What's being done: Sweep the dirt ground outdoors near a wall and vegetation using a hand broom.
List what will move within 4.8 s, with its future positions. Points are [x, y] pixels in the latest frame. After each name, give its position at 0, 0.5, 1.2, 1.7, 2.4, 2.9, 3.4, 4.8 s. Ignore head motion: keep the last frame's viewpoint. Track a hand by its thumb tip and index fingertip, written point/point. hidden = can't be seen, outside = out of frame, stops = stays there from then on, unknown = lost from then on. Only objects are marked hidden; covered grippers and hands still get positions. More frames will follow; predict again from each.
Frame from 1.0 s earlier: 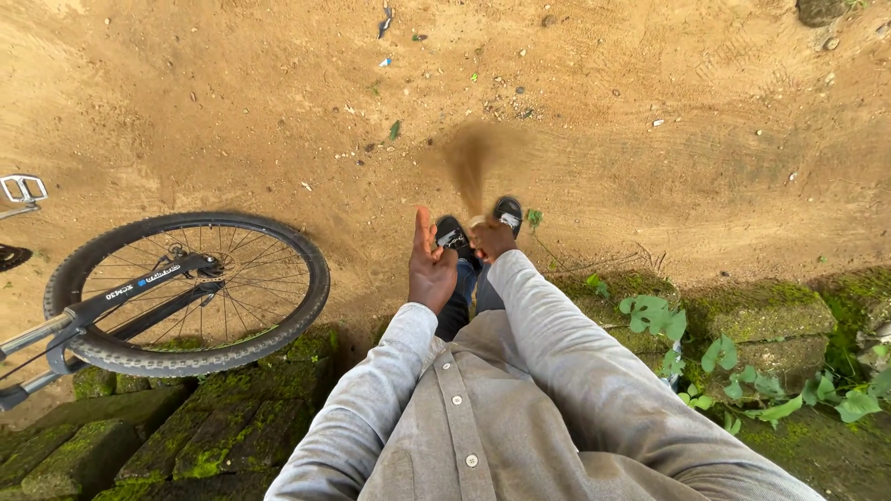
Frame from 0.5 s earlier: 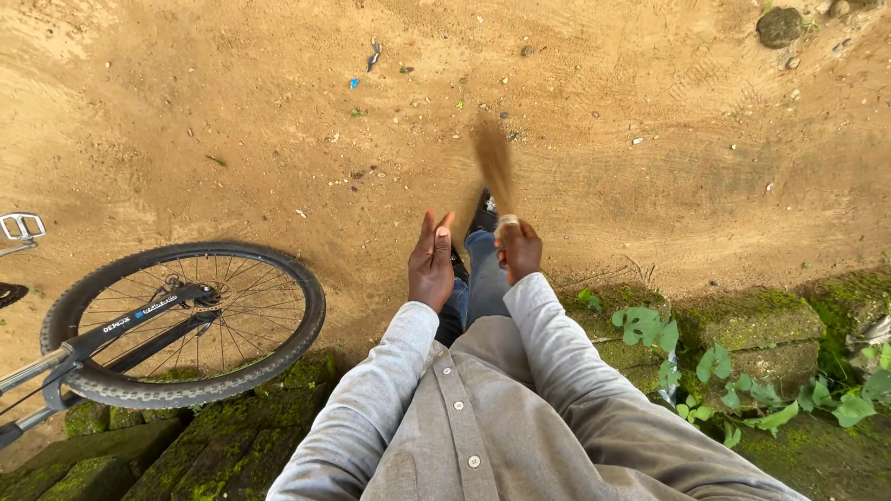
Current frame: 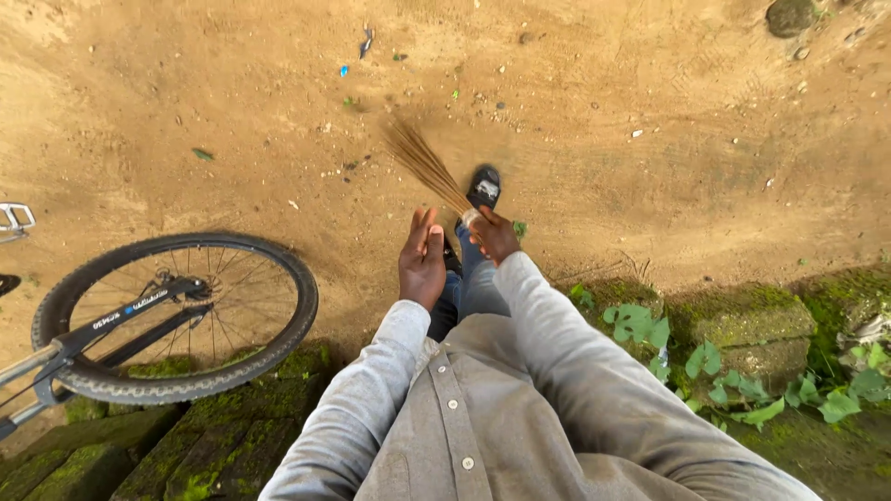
straw hand broom: [436, 175] [509, 150] [537, 112] [516, 62] [426, 22] [467, 2] outside outside
left hand: [438, 232]/[433, 213] [467, 192]/[453, 176] [506, 118]/[487, 105] [523, 81]/[499, 72] [494, 8]/[472, 6] outside outside outside
right hand: [475, 218]/[470, 212] [503, 194]/[503, 197] [513, 173]/[514, 171] [538, 123]/[535, 123] [489, 79]/[492, 70] [468, 63]/[470, 73] [513, 6]/[511, 5] outside

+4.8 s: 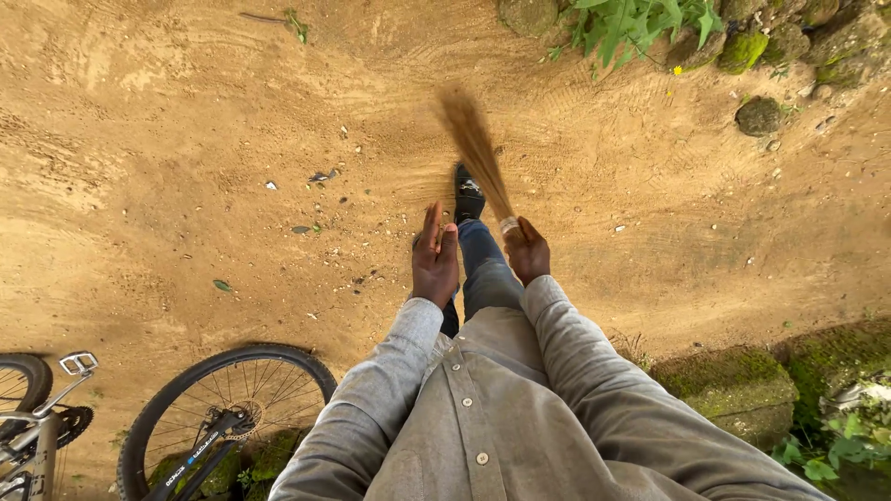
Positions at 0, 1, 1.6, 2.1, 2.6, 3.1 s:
straw hand broom: [482, 164] [554, 100] [448, 58] [360, 64] [358, 5] outside
left hand: [452, 228]/[437, 205] [454, 163]/[434, 147] [436, 113]/[416, 103] [389, 73]/[372, 63] [340, 19]/[331, 20] outside
right hand: [504, 233]/[502, 221] [525, 145]/[529, 151] [475, 122]/[472, 128] [428, 109]/[431, 106] [398, 53]/[406, 48] [403, 17]/[406, 27]

